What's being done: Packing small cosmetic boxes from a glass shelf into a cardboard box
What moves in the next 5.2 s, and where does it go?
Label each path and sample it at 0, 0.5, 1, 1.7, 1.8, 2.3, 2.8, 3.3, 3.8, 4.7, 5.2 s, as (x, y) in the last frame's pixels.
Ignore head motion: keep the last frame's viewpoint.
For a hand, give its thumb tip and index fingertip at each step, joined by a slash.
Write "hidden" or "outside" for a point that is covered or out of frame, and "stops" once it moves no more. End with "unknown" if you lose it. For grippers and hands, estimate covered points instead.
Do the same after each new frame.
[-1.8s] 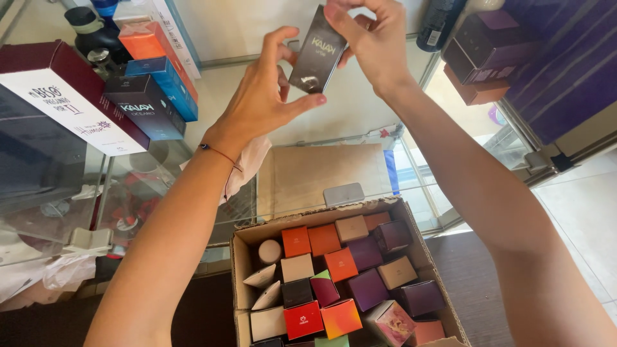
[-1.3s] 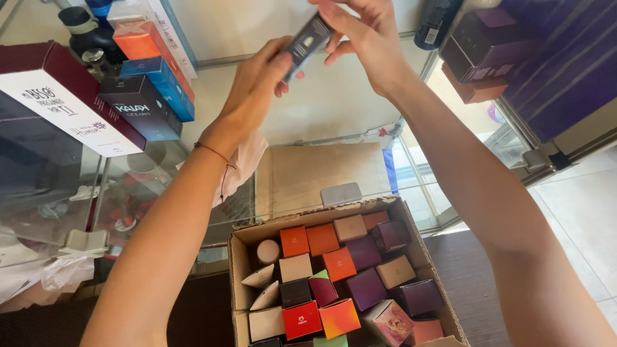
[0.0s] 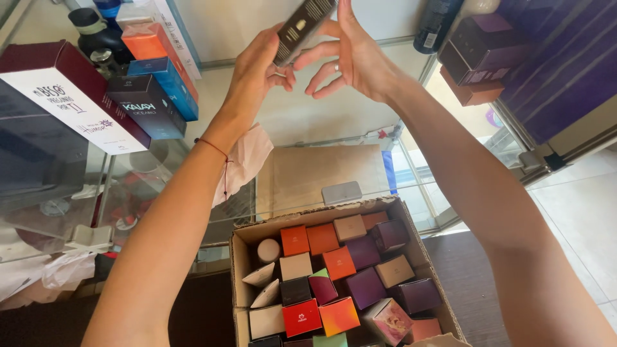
dark brown Kaiak Urbe box: (305, 28) (312, 63) (385, 330) outside outside (384, 254) (364, 245) stops
gray-blue Kaiak Oceano box: (146, 108) (146, 108) (146, 108) (146, 108) (146, 108) (146, 108) (146, 108) (146, 108) (136, 109) (332, 95) (324, 97)
left hand: (274, 37)/(292, 31) (243, 28)/(271, 28) (237, 31)/(280, 39) (247, 32)/(288, 49) (248, 33)/(289, 51) (250, 35)/(293, 58) (260, 43)/(296, 72) (290, 71)/(292, 87) (291, 78)/(294, 92) (275, 47)/(311, 93) (327, 116)/(285, 116)
right hand: outside/(299, 39) (301, 69)/(305, 52) outside/(370, 322) outside/(358, 329) outside/(359, 327) (383, 276)/(369, 233) (373, 233)/(364, 229) (271, 166)/(274, 170) (138, 124)/(120, 77) (326, 69)/(332, 45) (331, 64)/(329, 58)

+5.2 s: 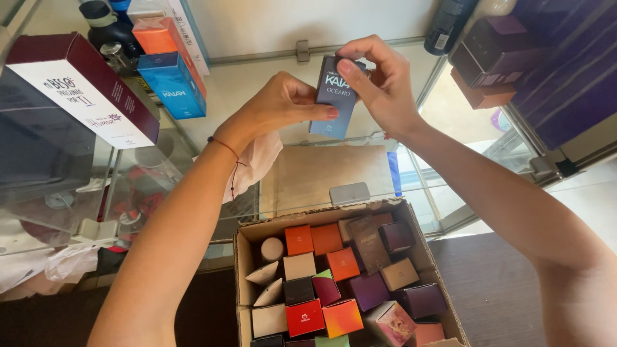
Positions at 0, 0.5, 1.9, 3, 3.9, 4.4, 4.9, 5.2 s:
gray-blue Kaiak Oceano box: (335, 96) (338, 96) (327, 81) (340, 247) stops
bright blue Kaiak box: (173, 87) (173, 87) (173, 87) (173, 87) (180, 89) (201, 96) (311, 93) (316, 95)
left hand: (337, 115)/(295, 114) (336, 120)/(328, 122) (304, 56)/(334, 99) (323, 109)/(316, 109) (167, 108)/(175, 64) (200, 107)/(193, 73) (313, 83)/(307, 22) (312, 133)/(318, 109)
right hand: (344, 63)/(341, 57) (358, 50)/(343, 58) (352, 59)/(341, 43) (351, 264)/(352, 263) (311, 82)/(322, 76) (308, 93)/(313, 85) (313, 101)/(311, 40) (317, 94)/(311, 55)

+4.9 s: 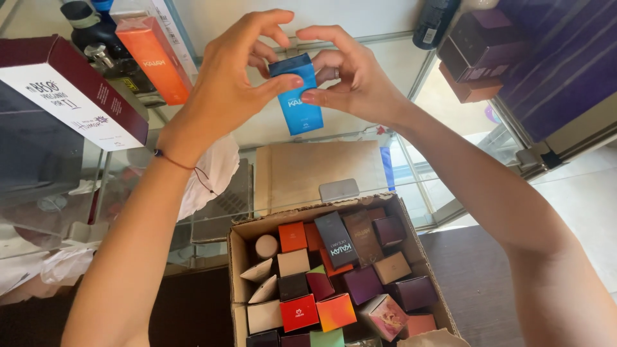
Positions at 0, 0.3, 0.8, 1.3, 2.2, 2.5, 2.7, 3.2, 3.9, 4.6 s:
bright blue Kaiak box: (296, 94) (302, 96) (305, 105) (307, 96) (301, 93) (301, 94) (295, 92) (326, 285) (316, 263) (313, 268)
left hand: (300, 83)/(292, 22) (302, 132)/(308, 108) (304, 141)/(298, 130) (298, 121)/(304, 112) (280, 84)/(310, 114) (278, 82)/(311, 111) (273, 76)/(309, 109) (249, 53)/(308, 92) (245, 50)/(303, 91) (205, 39)/(176, 7)
right hand: (302, 100)/(298, 40) (306, 93)/(299, 55) (311, 73)/(303, 67) (318, 63)/(310, 57) (317, 63)/(307, 52) (330, 49)/(304, 54) (311, 73)/(299, 54) (335, 297)/(318, 264) (329, 295)/(299, 276) (276, 73)/(281, 73)

